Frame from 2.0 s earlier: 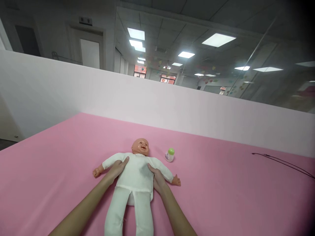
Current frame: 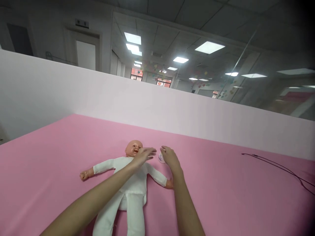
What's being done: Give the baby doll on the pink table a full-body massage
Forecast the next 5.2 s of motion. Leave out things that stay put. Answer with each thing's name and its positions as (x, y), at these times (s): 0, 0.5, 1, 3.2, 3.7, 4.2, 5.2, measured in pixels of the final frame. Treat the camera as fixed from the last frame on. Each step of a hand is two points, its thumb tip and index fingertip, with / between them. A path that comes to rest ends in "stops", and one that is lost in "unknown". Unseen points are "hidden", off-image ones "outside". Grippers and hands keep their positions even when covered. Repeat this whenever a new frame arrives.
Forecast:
right hand: (161, 149)/(160, 146) (163, 155)/(161, 148) (130, 150)/(137, 138) (139, 145)/(137, 145) (140, 144)/(137, 146) (141, 144)/(138, 147) (138, 153)/(139, 143)

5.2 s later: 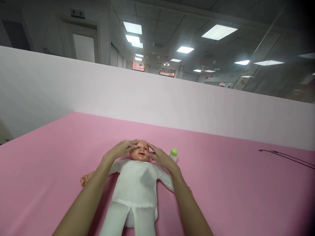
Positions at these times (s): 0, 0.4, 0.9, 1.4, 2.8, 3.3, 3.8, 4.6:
left hand: (138, 148)/(140, 147) (137, 148)/(139, 150) (129, 158)/(126, 151) (90, 180)/(92, 176) (112, 159)/(114, 157) (122, 174)/(132, 170) (112, 158)/(113, 159) (112, 159)/(115, 159)
right hand: (145, 155)/(145, 143) (146, 153)/(145, 145) (152, 167)/(152, 171) (184, 198)/(180, 188) (165, 172)/(166, 162) (154, 186)/(149, 179) (168, 170)/(168, 161) (167, 172)/(166, 162)

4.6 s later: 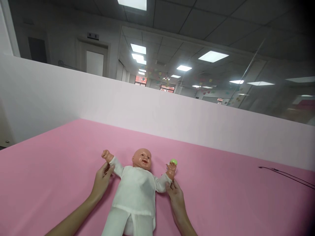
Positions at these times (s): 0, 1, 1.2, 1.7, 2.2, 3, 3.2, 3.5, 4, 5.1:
left hand: (114, 165)/(116, 166) (123, 180)/(132, 178) (121, 174)/(126, 169) (120, 173)/(125, 169) (115, 165)/(117, 166) (118, 168)/(119, 161) (111, 161)/(101, 156) (104, 159)/(100, 154) (102, 162)/(102, 164) unknown
right hand: (166, 181)/(165, 172) (152, 198)/(150, 190) (155, 193)/(154, 182) (156, 192)/(155, 181) (162, 183)/(159, 175) (164, 183)/(161, 173) (169, 179)/(167, 169) (180, 175)/(183, 171) (181, 185)/(183, 194) (175, 168)/(172, 160)

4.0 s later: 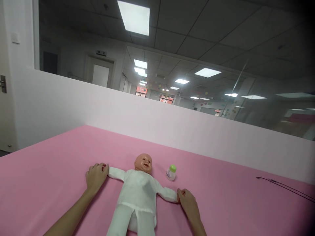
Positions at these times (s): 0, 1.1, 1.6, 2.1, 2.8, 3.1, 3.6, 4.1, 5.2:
right hand: (179, 190)/(181, 199) (174, 174)/(171, 166) (150, 176)/(155, 161) (141, 179)/(145, 162) (151, 180)/(150, 175) (150, 181)/(148, 175) (157, 180)/(158, 176) (160, 181)/(160, 190) unknown

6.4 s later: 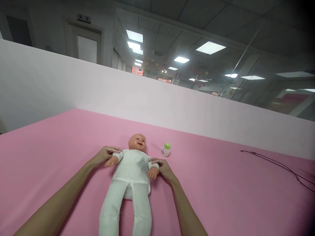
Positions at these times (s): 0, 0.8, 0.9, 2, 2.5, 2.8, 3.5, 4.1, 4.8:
left hand: (118, 157)/(120, 155) (118, 157)/(118, 156) (117, 158)/(118, 157) (121, 148)/(120, 152) (119, 155)/(120, 151) (121, 151)/(120, 152) (119, 153)/(120, 152) (122, 148)/(119, 153) (118, 160)/(121, 156)
right hand: (151, 167)/(151, 165) (150, 168)/(151, 165) (150, 167)/(151, 164) (152, 160)/(151, 158) (152, 164)/(151, 160) (151, 162)/(150, 157) (151, 163)/(150, 158) stops

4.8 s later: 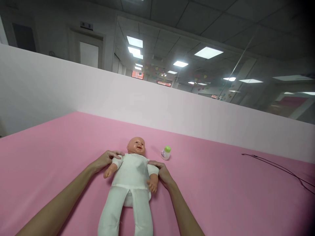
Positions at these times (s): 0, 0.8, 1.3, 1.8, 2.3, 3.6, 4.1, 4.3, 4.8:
left hand: (117, 163)/(121, 160) (108, 147)/(96, 139) (104, 151)/(106, 144) (124, 156)/(128, 156) (124, 156)/(127, 157) (163, 141)/(166, 150) unknown
right hand: (150, 166)/(148, 163) (168, 156)/(168, 157) (170, 164)/(170, 163) (148, 161)/(147, 158) (148, 161)/(147, 161) (167, 156)/(166, 146) unknown

